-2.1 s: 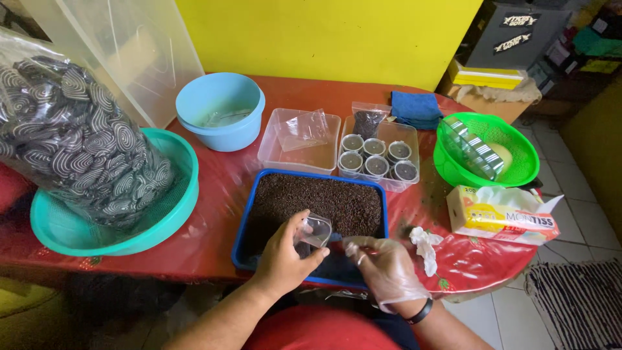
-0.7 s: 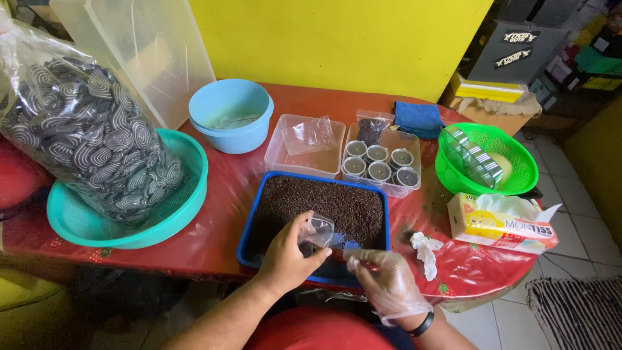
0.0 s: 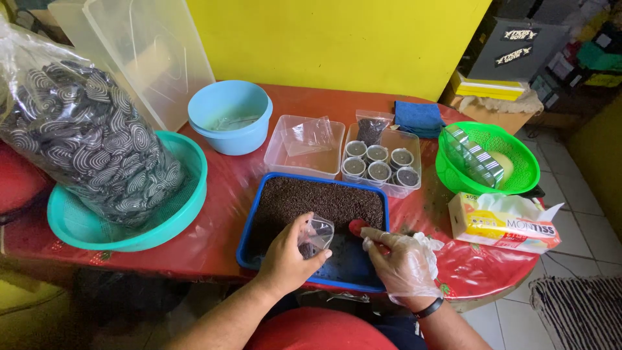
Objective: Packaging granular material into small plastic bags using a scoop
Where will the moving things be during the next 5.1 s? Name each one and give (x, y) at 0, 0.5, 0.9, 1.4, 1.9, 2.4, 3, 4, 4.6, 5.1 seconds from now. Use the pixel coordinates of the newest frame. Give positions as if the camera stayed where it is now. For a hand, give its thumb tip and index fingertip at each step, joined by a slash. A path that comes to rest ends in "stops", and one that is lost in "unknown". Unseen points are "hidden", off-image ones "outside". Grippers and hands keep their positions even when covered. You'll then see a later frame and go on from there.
red plastic spoon: (359, 228) (339, 220) (337, 265) (355, 238) (355, 219) (346, 250) (356, 235) (348, 241) (357, 220) (354, 233)
right hand: (368, 241)/(363, 232) (357, 248)/(347, 234) (354, 275)/(343, 268) (365, 246)/(360, 235) (370, 245)/(363, 234) (363, 259)/(353, 257) (368, 247)/(361, 237) (360, 250)/(354, 242) (371, 245)/(364, 235) (369, 250)/(363, 239)

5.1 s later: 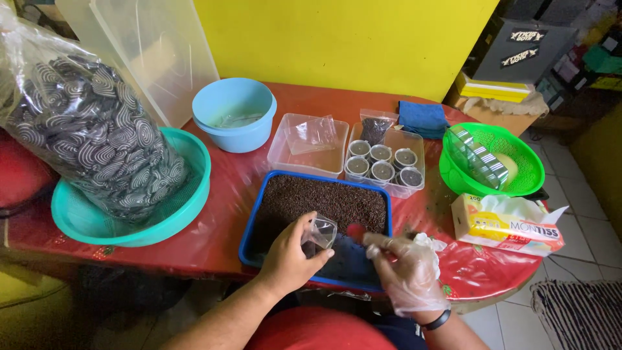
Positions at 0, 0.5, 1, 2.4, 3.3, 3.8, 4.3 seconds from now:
red plastic spoon: (357, 232) (351, 236) (359, 218) (372, 232) (359, 266) (373, 243) (352, 220)
right hand: (372, 249)/(366, 238) (361, 250)/(354, 235) (378, 245)/(364, 233) (384, 252)/(378, 240) (377, 279)/(368, 270) (390, 258)/(383, 250) (369, 252)/(360, 238)

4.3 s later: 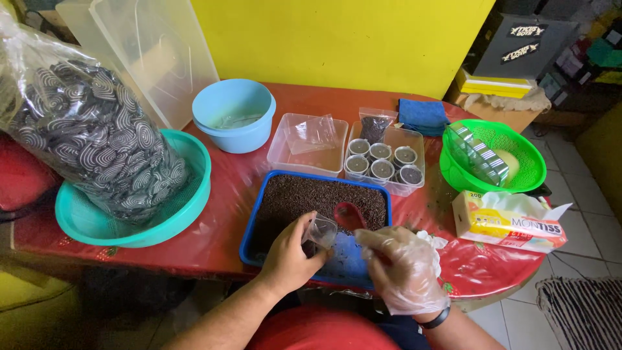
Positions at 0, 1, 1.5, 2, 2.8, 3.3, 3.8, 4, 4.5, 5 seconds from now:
red plastic spoon: (350, 218) (376, 239) (345, 219) (358, 253) (351, 219) (361, 252) (376, 235) (374, 229) (361, 227) (373, 240)
right hand: (368, 249)/(358, 235) (393, 255)/(385, 245) (367, 250)/(355, 239) (373, 266)/(365, 256) (370, 251)/(359, 237) (378, 264)/(370, 256) (393, 249)/(385, 241) (393, 249)/(384, 238) (381, 247)/(373, 236) (390, 251)/(383, 245)

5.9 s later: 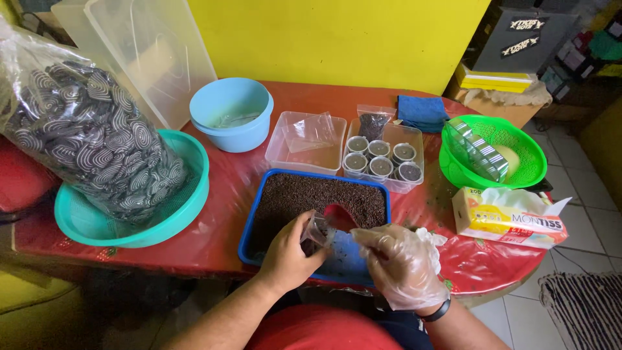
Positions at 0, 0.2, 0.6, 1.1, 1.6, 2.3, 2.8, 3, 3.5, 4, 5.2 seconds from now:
red plastic spoon: (340, 218) (357, 218) (364, 238) (369, 220) (362, 220) (374, 238) (348, 219) (359, 217) (371, 245) (374, 235) (367, 236)
right hand: (367, 247)/(355, 237) (380, 237)/(373, 228) (385, 245)/(376, 240) (391, 237)/(384, 229) (386, 239)/(379, 229) (392, 254)/(386, 246) (374, 250)/(361, 237) (381, 244)/(373, 234) (390, 255)/(385, 251) (399, 252)/(389, 243) (386, 250)/(381, 244)

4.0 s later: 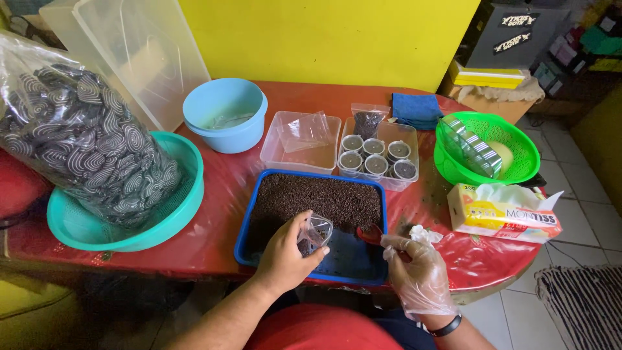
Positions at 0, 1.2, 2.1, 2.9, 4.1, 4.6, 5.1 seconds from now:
red plastic spoon: (369, 234) (363, 235) (352, 234) (362, 228) (363, 242) (365, 257) (354, 243)
right hand: (394, 251)/(384, 242) (381, 249)/(376, 243) (378, 248)/(370, 241) (388, 237)/(384, 247) (388, 244)/(382, 239) (380, 245)/(375, 246) (367, 253)/(362, 248)

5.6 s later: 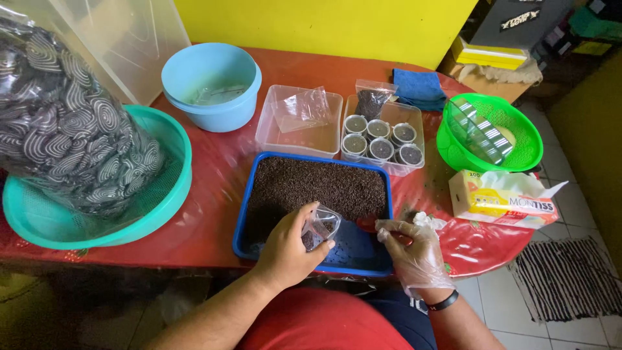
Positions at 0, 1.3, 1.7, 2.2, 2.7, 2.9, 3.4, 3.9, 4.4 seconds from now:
red plastic spoon: (367, 225) (362, 232) (366, 218) (365, 213) (352, 229) (352, 248) (350, 234) (356, 224) (366, 220)
right hand: (382, 231)/(377, 231) (375, 239)/(371, 235) (382, 227)/(380, 221) (388, 230)/(385, 237) (368, 223)/(365, 219) (368, 229)/(365, 235) (367, 218)/(359, 219) (374, 220)/(366, 213) (378, 220)/(375, 213)

